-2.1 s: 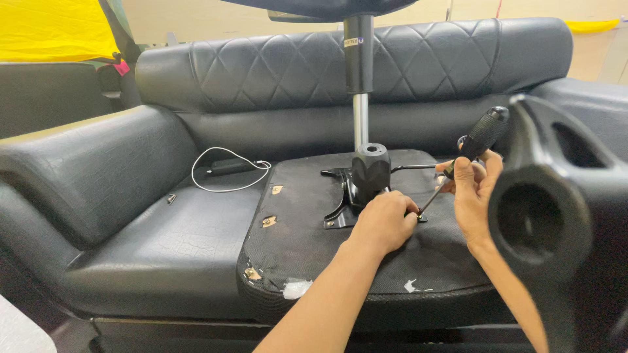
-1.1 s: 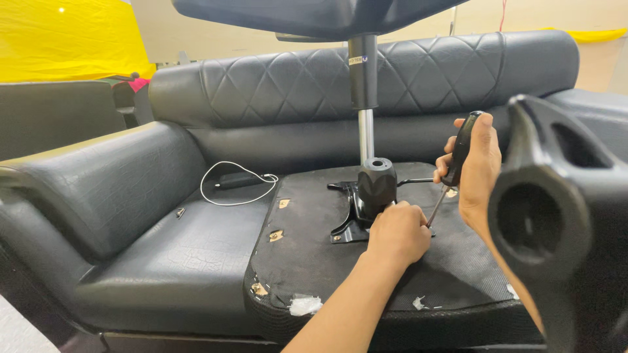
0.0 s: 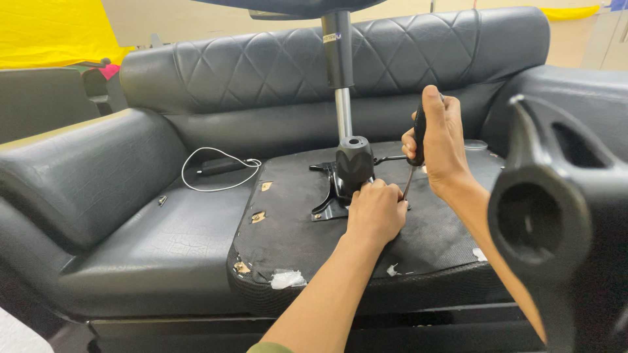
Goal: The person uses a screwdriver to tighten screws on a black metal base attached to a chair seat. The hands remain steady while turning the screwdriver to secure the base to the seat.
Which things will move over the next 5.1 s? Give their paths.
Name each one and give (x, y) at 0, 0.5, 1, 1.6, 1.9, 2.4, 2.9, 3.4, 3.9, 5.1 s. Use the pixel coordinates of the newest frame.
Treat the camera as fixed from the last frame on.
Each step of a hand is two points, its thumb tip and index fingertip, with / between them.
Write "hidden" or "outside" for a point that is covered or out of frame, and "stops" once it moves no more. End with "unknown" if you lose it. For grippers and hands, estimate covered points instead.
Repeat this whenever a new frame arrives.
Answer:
black-handled screwdriver: (419, 143) (428, 141) (422, 137) (421, 137) (415, 126) (418, 139) (416, 136) (415, 140) (410, 139) (419, 140)
right hand: (435, 87)/(427, 106) (466, 90)/(432, 108) (447, 81)/(432, 97) (452, 79)/(425, 98) (427, 81)/(427, 96) (446, 84)/(433, 100) (431, 91)/(422, 102) (404, 87)/(426, 85) (404, 91)/(410, 92) (443, 80)/(411, 98)

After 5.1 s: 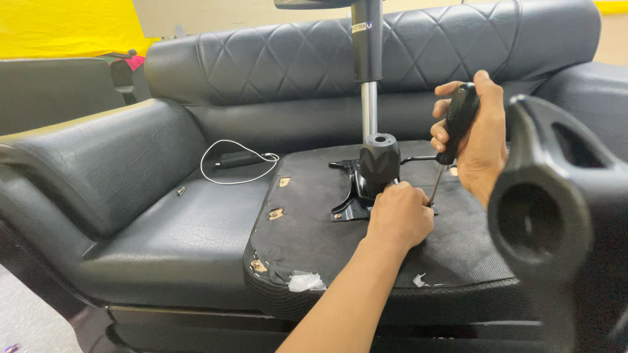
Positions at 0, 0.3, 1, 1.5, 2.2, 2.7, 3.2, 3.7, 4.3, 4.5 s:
black-handled screwdriver: (452, 140) (445, 141) (451, 141) (455, 141) (462, 138) (469, 143) (478, 142) stops
left hand: (424, 211)/(423, 206) (425, 210)/(423, 205) (433, 209)/(425, 206) (422, 206)/(421, 201) (436, 209)/(423, 204) (436, 208)/(421, 202) (434, 206)/(419, 199) stops
right hand: (486, 75)/(446, 95) (443, 89)/(451, 87) (441, 81)/(453, 96) (468, 78)/(471, 93) (524, 74)/(478, 92) (511, 82)/(487, 105) (532, 81)/(491, 103) (545, 84)/(493, 104) (543, 85)/(484, 103) (547, 86)/(491, 110)

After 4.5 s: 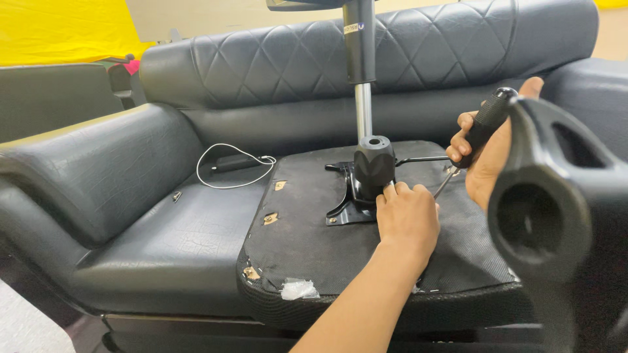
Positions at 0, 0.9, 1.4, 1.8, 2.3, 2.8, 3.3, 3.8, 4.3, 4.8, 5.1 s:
black-handled screwdriver: (475, 144) (457, 141) (452, 139) (464, 142) (454, 140) (467, 142) (464, 142) (470, 144) (463, 143) stops
left hand: (437, 207)/(417, 200) (406, 200)/(413, 190) (423, 208)/(415, 206) (424, 210)/(419, 208) (416, 214)/(418, 208) (429, 212)/(422, 210) (437, 207)/(430, 205) (437, 205)/(432, 199) stops
right hand: (547, 86)/(489, 112) (461, 86)/(467, 97) (485, 75)/(451, 97) (461, 88)/(472, 101) (468, 89)/(465, 97) (512, 82)/(466, 94) (492, 83)/(473, 96) (482, 76)/(482, 98) (490, 78)/(474, 104) (497, 73)/(468, 94) (476, 79)/(481, 94)

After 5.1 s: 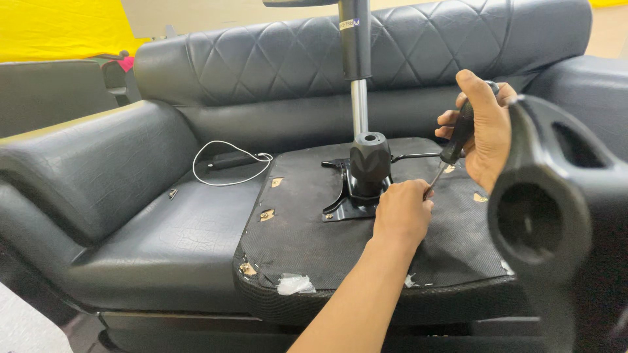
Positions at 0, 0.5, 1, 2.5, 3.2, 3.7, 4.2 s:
black-handled screwdriver: (458, 139) (454, 138) (462, 138) (466, 139) (463, 141) (473, 141) (472, 139)
left hand: (431, 203)/(429, 194) (428, 191)/(429, 191) (425, 186)/(428, 190) (421, 186)/(427, 192) (417, 207)/(425, 194) (416, 197)/(426, 193) (419, 198)/(427, 191)
right hand: (468, 75)/(474, 91) (489, 67)/(461, 95) (519, 67)/(463, 91) (508, 82)/(470, 104) (512, 82)/(478, 98) (526, 85)/(483, 103) (535, 83)/(483, 103)

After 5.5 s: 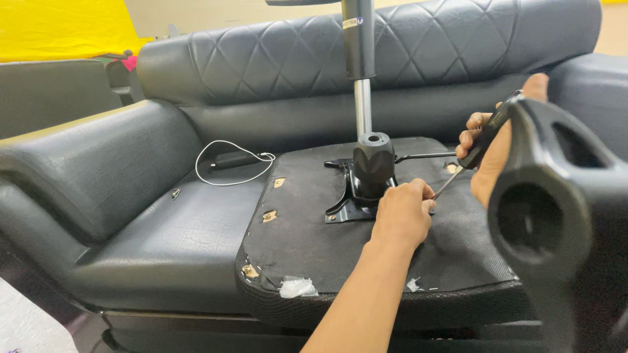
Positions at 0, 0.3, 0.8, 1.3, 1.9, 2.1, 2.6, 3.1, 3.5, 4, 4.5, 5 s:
black-handled screwdriver: (482, 143) (480, 141) (472, 140) (467, 140) (468, 143) (482, 141) (477, 142) (475, 141) (478, 143) (483, 143) (482, 143) (488, 143)
right hand: (552, 84)/(503, 116) (552, 87)/(500, 110) (538, 84)/(491, 99) (528, 86)/(485, 108) (524, 82)/(491, 104) (549, 80)/(491, 105) (542, 84)/(498, 104) (548, 94)/(500, 103) (554, 86)/(503, 107) (562, 99)/(492, 127) (562, 96)/(500, 112) (538, 86)/(500, 102)

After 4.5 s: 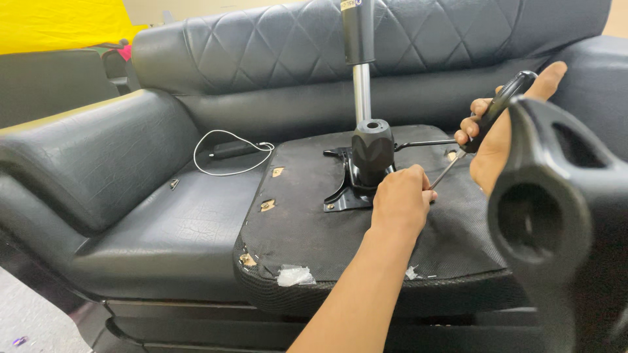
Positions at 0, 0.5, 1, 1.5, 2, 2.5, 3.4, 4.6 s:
left hand: (435, 193)/(423, 190) (436, 192)/(424, 188) (435, 192)/(424, 189) (435, 191)/(423, 188) (432, 194)/(425, 185) (415, 195)/(433, 180) (416, 197)/(434, 181) (424, 193)/(434, 182)
right hand: (569, 76)/(503, 95) (543, 66)/(504, 85) (550, 62)/(507, 78) (547, 58)/(513, 79) (539, 57)/(503, 75) (558, 67)/(502, 90) (569, 62)/(515, 80) (551, 75)/(513, 79)

